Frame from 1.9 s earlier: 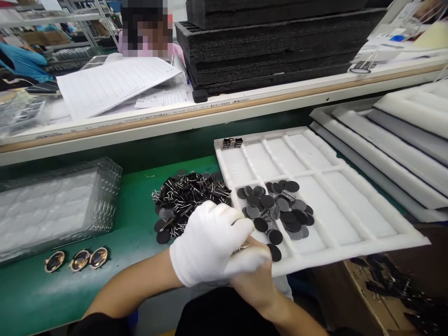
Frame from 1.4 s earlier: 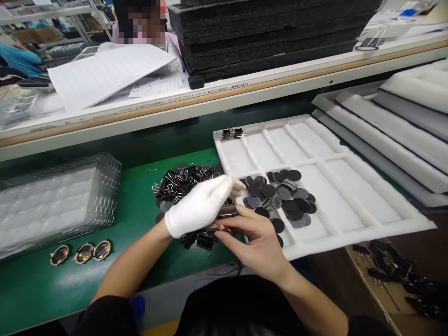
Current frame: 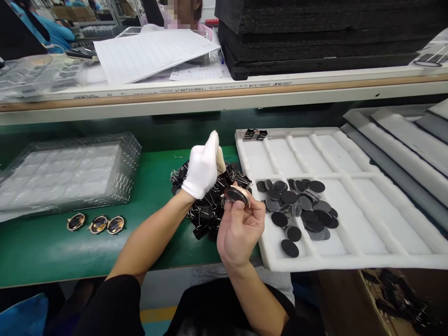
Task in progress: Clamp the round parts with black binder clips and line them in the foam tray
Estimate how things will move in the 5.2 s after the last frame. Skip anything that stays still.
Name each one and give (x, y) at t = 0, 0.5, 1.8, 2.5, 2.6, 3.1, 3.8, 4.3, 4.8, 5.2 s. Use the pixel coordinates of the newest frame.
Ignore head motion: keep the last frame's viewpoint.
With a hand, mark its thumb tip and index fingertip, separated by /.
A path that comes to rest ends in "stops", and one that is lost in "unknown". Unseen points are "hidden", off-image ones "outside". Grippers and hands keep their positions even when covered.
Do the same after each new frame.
rose-gold watch case with black pads: (237, 196) (230, 189) (297, 226) (269, 230) (268, 232) (286, 230) (319, 207) (311, 216) (303, 188) (267, 130)
black binder clip: hidden hidden (286, 236) hidden hidden hidden (337, 203) (324, 212) (289, 156) (274, 132)
black binder clip: hidden hidden (207, 195) (245, 200) (248, 200) (268, 212) (283, 217) (285, 226) (283, 192) (257, 130)
left hand: (219, 130)/(225, 171) (214, 133)/(220, 167) (211, 198)/(209, 192) (264, 206)/(265, 186) (272, 211)/(272, 188) (254, 225)/(232, 211) (276, 231)/(247, 221) (277, 238)/(250, 228) (298, 179)/(280, 198) (260, 137)/(251, 133)
right hand: (238, 200)/(243, 199) (227, 195)/(234, 195) (296, 219)/(286, 217) (259, 235)/(259, 227) (258, 236)/(257, 229) (275, 234)/(273, 228) (310, 216)/(301, 210) (303, 229)/(297, 228) (308, 196)/(300, 187) (319, 164)/(304, 166)

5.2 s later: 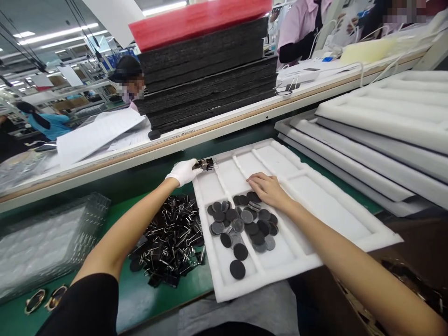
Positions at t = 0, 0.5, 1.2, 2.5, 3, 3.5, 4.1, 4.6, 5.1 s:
rose-gold watch case: (57, 297) (57, 297) (57, 297) (57, 297) (94, 294) (97, 281) (147, 253) (117, 228) (121, 239)
black round pad: hidden hidden hidden hidden hidden hidden (183, 248) (156, 219) (161, 232)
black binder clip: hidden hidden hidden hidden hidden hidden hidden (181, 214) (168, 220)
left hand: (202, 170)/(197, 168) (202, 172)/(196, 167) (200, 170)/(202, 169) (17, 318)/(23, 305) (111, 285)/(97, 269) (125, 281)/(116, 271) (187, 268)/(187, 235) (159, 217)/(164, 212) (167, 233)/(171, 230)

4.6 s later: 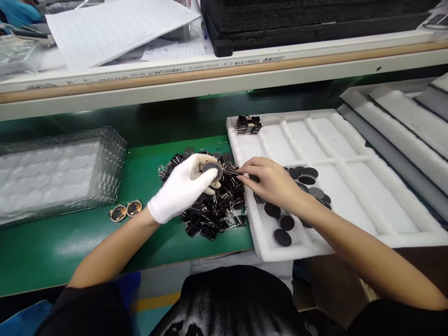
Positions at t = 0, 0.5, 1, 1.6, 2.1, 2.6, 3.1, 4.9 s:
rose-gold watch case: (211, 172) (215, 189) (251, 183) (280, 170) (262, 171) (259, 173) (238, 150) hidden
black round pad: (212, 171) (219, 187) (230, 183) (243, 177) (239, 174) (240, 174) hidden (270, 185)
black binder clip: (230, 171) (229, 175) (243, 165) (256, 164) (252, 170) (250, 171) (220, 144) (259, 183)
left hand: (221, 169)/(219, 165) (230, 190)/(233, 187) (248, 182)/(245, 176) (254, 176)/(252, 171) (246, 178)/(244, 161) (248, 179)/(245, 163) (228, 148)/(218, 144) (253, 199)/(259, 173)
right hand: (242, 176)/(236, 171) (242, 169)/(232, 171) (281, 121)/(243, 154) (287, 122)/(256, 159) (282, 130)/(240, 149) (283, 131)/(240, 144) (233, 185)/(248, 186) (246, 162)/(253, 168)

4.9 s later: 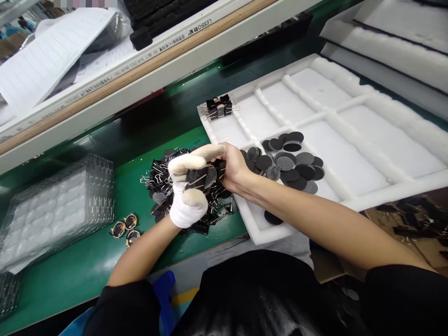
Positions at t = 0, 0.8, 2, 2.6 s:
rose-gold watch case: (208, 175) (217, 163) (210, 169) (237, 139)
black round pad: (209, 176) (220, 167) (207, 173) (237, 142)
black binder clip: (195, 178) (210, 170) (199, 176) (228, 142)
black binder clip: (219, 169) (223, 160) (228, 165) (251, 136)
left hand: (182, 199)/(200, 166) (228, 182)/(207, 154) (218, 173)/(222, 168) (242, 147)/(235, 145)
right hand: (215, 151)/(222, 155) (231, 129)/(230, 148) (224, 140)/(237, 169) (250, 110)/(268, 135)

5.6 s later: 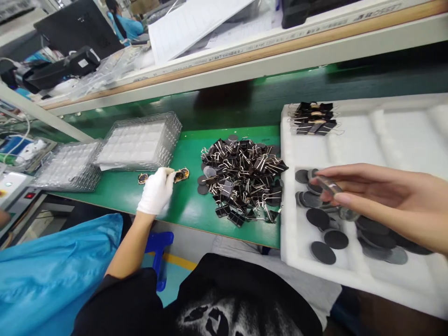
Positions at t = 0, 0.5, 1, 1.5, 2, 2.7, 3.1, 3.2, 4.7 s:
rose-gold watch case: (181, 175) (270, 153) (278, 148) (250, 127) (271, 158) (272, 166) (276, 157) (275, 157) (271, 157)
black round pad: (329, 187) (287, 163) (273, 152) (251, 127) (271, 160) (270, 171) (274, 162) (272, 162) (265, 162)
black binder clip: hidden hidden hidden (269, 181) (289, 154) (282, 163) (283, 155) (281, 156) (277, 158)
left hand: (174, 173)/(173, 175) (254, 149)/(254, 143) (291, 152)/(291, 145) (266, 125)/(265, 126) (285, 167)/(285, 166) (283, 179)/(284, 179) (287, 167)/(284, 167) (285, 166)/(283, 167) (287, 167)/(284, 156)
right hand: (325, 190)/(311, 175) (295, 157)/(288, 158) (289, 144)/(290, 149) (274, 193)/(269, 195) (292, 156)/(300, 138) (291, 164)/(290, 156) (295, 156)/(292, 150) (291, 160)/(287, 151) (287, 165)/(285, 156)

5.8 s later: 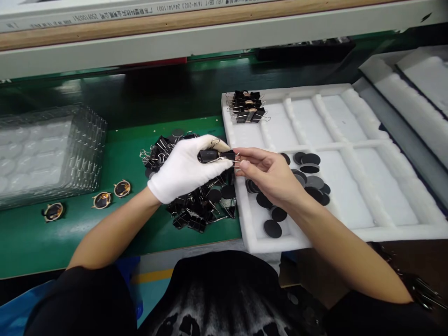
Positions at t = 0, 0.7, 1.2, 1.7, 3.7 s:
rose-gold watch case: (211, 155) (210, 150) (221, 150) (223, 147) (251, 126)
black round pad: (209, 156) (211, 148) (221, 150) (224, 146) hidden
black binder clip: (212, 155) (206, 133) (215, 136) (215, 136) (241, 127)
black binder clip: (228, 157) (230, 156) (229, 155) (231, 150) (260, 125)
left hand: (229, 160)/(229, 152) (188, 110)/(212, 116) (227, 128)/(218, 122) (203, 117)/(213, 108) (130, 199)/(118, 178)
right hand: (239, 162)/(234, 150) (240, 153)/(240, 155) (238, 154)/(238, 158) (245, 150)/(241, 145) unknown

